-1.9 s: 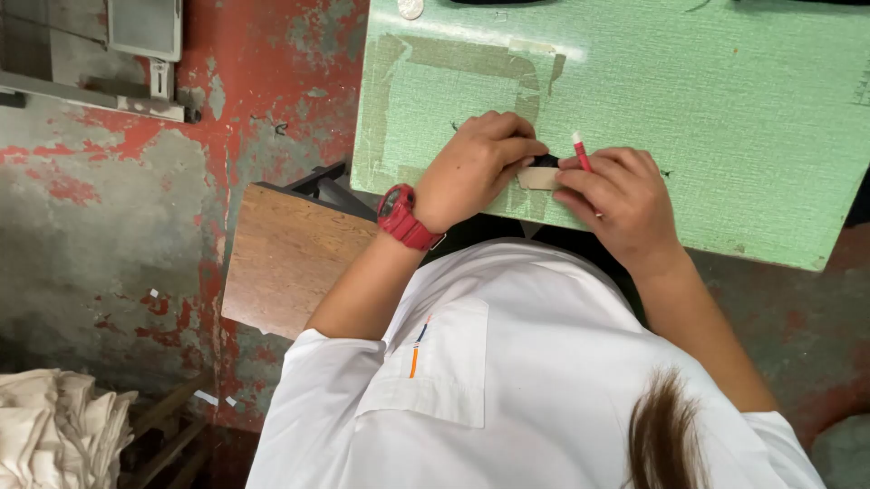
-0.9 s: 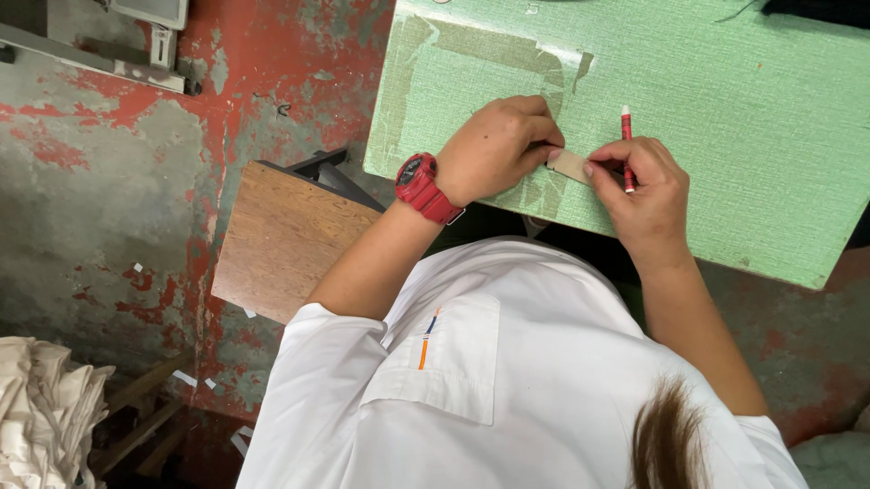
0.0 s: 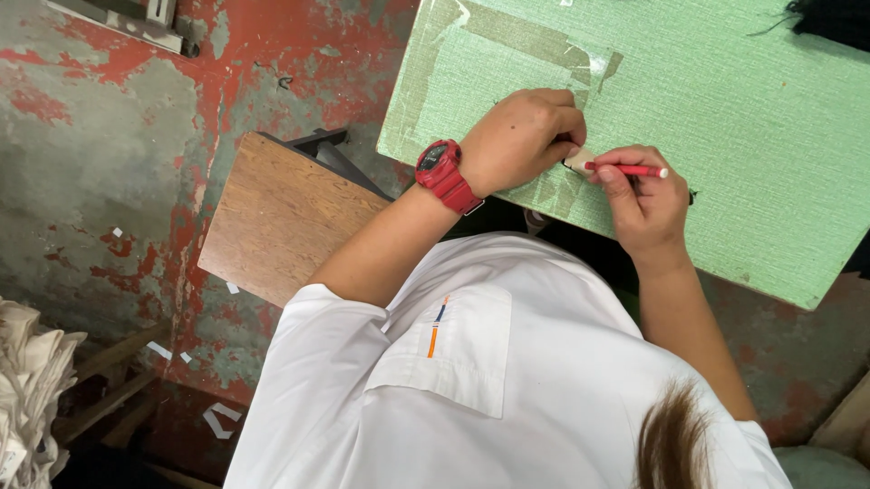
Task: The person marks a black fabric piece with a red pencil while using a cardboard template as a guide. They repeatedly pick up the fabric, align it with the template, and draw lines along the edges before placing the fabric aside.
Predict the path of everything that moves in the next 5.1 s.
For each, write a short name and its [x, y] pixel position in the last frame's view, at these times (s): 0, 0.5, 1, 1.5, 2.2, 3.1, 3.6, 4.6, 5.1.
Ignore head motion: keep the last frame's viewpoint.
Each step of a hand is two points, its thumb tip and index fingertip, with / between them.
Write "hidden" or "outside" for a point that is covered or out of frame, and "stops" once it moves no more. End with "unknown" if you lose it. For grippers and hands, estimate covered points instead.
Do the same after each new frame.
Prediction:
red pencil: [627, 170] [601, 169] [600, 152] [770, 191] [780, 218] [746, 198] [779, 223] [687, 199] [699, 202]
cardboard template strip: [593, 167] [623, 190] [627, 184] [649, 108] stops
black fabric strip: [628, 183] [630, 186] [629, 181] [629, 182] [663, 209] [649, 191] [650, 194] [641, 194] [643, 191]
left hand: [571, 147]/[572, 147] [572, 148]/[570, 147] [574, 146]/[570, 145] [595, 105]/[593, 66] [622, 184]/[612, 187] [610, 162]/[596, 162] [626, 253]/[659, 208] [614, 252]/[661, 208] [577, 241]/[597, 200]
right hand: [604, 164]/[599, 163] [576, 164]/[583, 165] [574, 153]/[592, 165] [742, 182]/[728, 172] [713, 220]/[749, 226] [705, 203]/[714, 204] [771, 209]/[741, 190] [658, 189]/[672, 197] [666, 194]/[676, 195]

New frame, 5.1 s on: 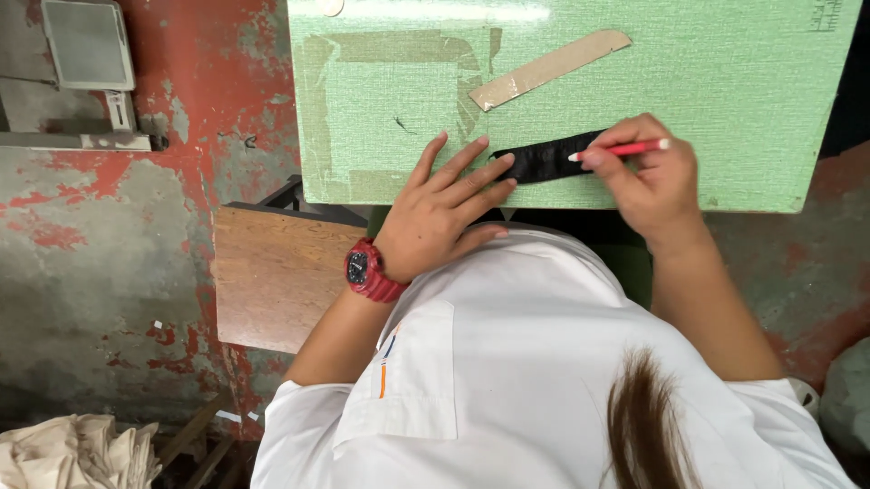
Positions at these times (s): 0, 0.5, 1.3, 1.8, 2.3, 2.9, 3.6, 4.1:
red pencil: [620, 149] [586, 157] [561, 156] [706, 122] [673, 119] outside outside outside
black fabric strip: [559, 158] [553, 158] [553, 155] [542, 160] [573, 150] outside outside outside
left hand: [510, 228]/[515, 182] [507, 223]/[509, 181] [503, 220]/[507, 182] [509, 219]/[501, 163] [517, 165]/[504, 160] outside outside outside
right hand: [585, 152]/[597, 149] [556, 152]/[584, 166] [532, 154]/[549, 162] [682, 98]/[672, 93] [623, 135]/[646, 137] outside outside outside

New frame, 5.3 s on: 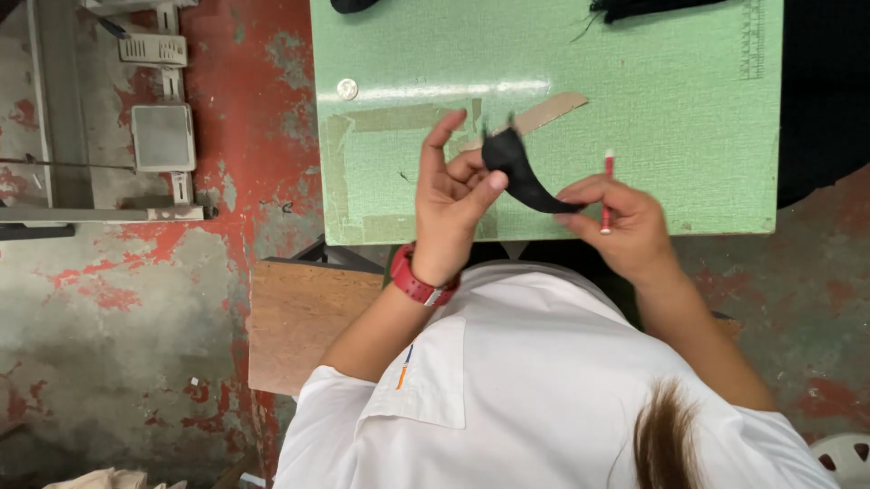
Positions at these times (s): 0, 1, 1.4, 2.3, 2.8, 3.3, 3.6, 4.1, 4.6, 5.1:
red pencil: [608, 192] [627, 197] [624, 194] [635, 196] [651, 170] [649, 178] [639, 181] stops
black fabric strip: [519, 179] [532, 199] [524, 198] [524, 198] [507, 132] outside outside stops
pile of black fabric pieces: [353, 4] [353, 4] [353, 4] [353, 4] [353, 4] [353, 4] [353, 4] outside outside outside
left hand: [505, 177]/[458, 117] [468, 205]/[486, 203] [480, 208]/[475, 204] [478, 211]/[470, 206] [489, 129]/[483, 118] outside outside outside outside outside
right hand: [558, 222]/[565, 203] [579, 213]/[576, 197] [578, 204]/[586, 206] [571, 208]/[587, 191] [585, 186]/[608, 153] [594, 185]/[618, 147] [590, 184]/[611, 151] [594, 179]/[612, 150] stops

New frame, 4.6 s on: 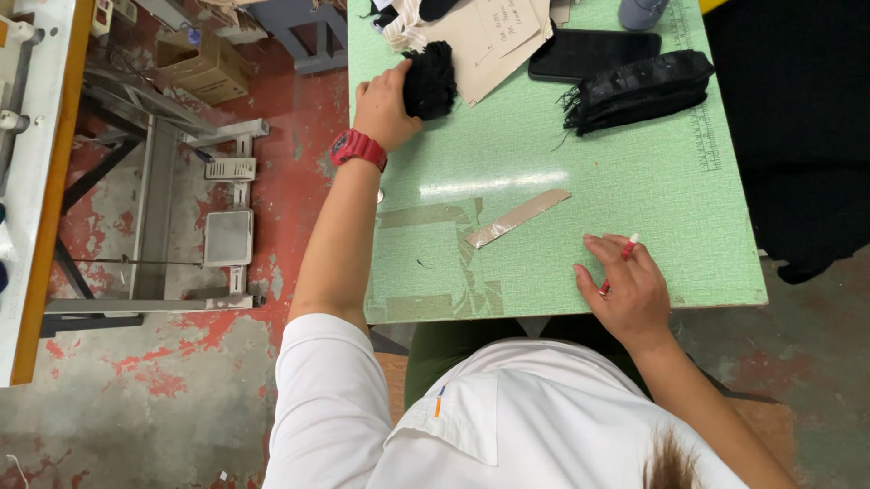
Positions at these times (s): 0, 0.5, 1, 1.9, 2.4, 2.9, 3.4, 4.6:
red pencil: [618, 265] [619, 266] [620, 267] [622, 269] [622, 269] [620, 267] [622, 265] [605, 277]
pile of black fabric pieces: [426, 83] [455, 117] [449, 113] [434, 118] stops
black fabric strip: hidden hidden hidden hidden hidden [425, 85] [422, 135] [542, 273]
left hand: [416, 119]/[410, 61] [432, 111]/[469, 93] [440, 157]/[460, 127] [443, 104]/[451, 105] [434, 97]/[445, 77] [428, 104]/[428, 98] [410, 112]/[401, 115] [498, 296]/[503, 275]
right hand: [580, 262]/[589, 241] [582, 263]/[590, 244] [582, 266]/[589, 245] [586, 262]/[592, 245] [587, 261]/[591, 246] [585, 262]/[588, 247] [582, 264]/[588, 244] [558, 276]/[566, 267]

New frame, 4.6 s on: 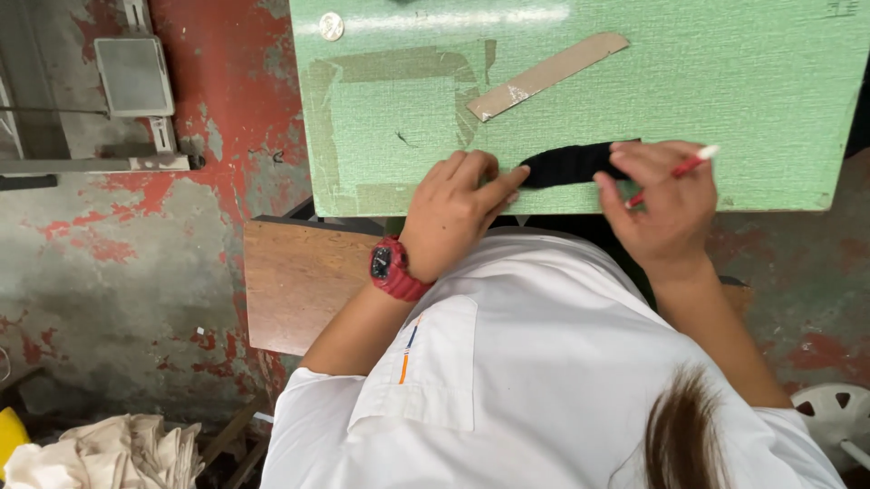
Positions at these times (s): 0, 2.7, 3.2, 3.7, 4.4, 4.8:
red pencil: [672, 175] [726, 151] [719, 152] [724, 154] [633, 170] [656, 151]
black fabric strip: hidden hidden hidden outside [576, 162] [562, 167]
left hand: [513, 190]/[524, 162] outside outside outside [558, 199]/[549, 209] [508, 230]/[517, 215]
right hand: [601, 168]/[617, 156] [658, 152]/[669, 138] [652, 153]/[661, 140] [647, 152]/[663, 138] [588, 192]/[581, 169] [602, 167]/[601, 148]

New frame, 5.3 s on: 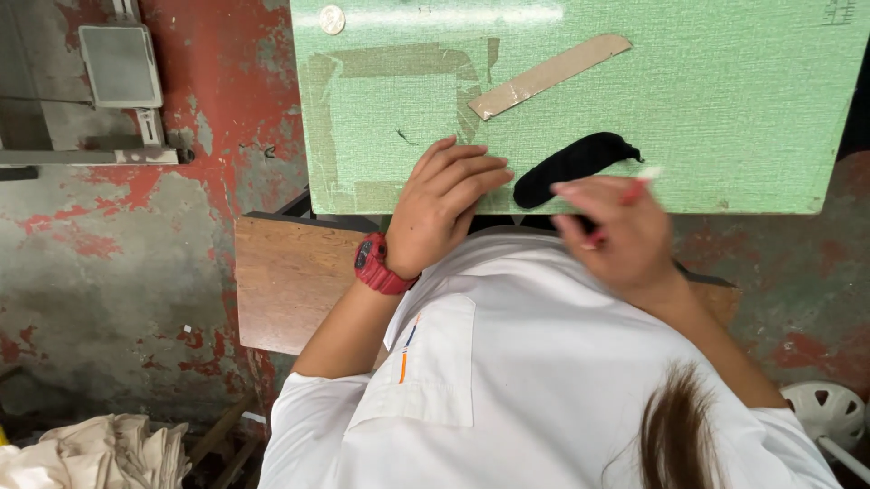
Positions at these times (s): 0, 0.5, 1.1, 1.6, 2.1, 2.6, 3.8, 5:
red pencil: [623, 206] [638, 208] [634, 203] [629, 192] [646, 183] [659, 171] [668, 149] [655, 142]
black fabric strip: [575, 166] [561, 176] [552, 184] [551, 185] [557, 179] [549, 181] stops
left hand: [493, 189]/[514, 175] [535, 180]/[547, 163] [524, 209]/[525, 180] [540, 228]/[531, 170] [517, 190]/[527, 177] [498, 194]/[500, 181] [496, 174]/[481, 176] [500, 177]/[483, 177]
right hand: [562, 208]/[567, 189] [580, 219]/[583, 201] [576, 216]/[577, 194] [575, 201]/[575, 183] [593, 187]/[590, 174] [592, 198]/[605, 184] [600, 170]/[626, 171] [608, 165]/[612, 160]

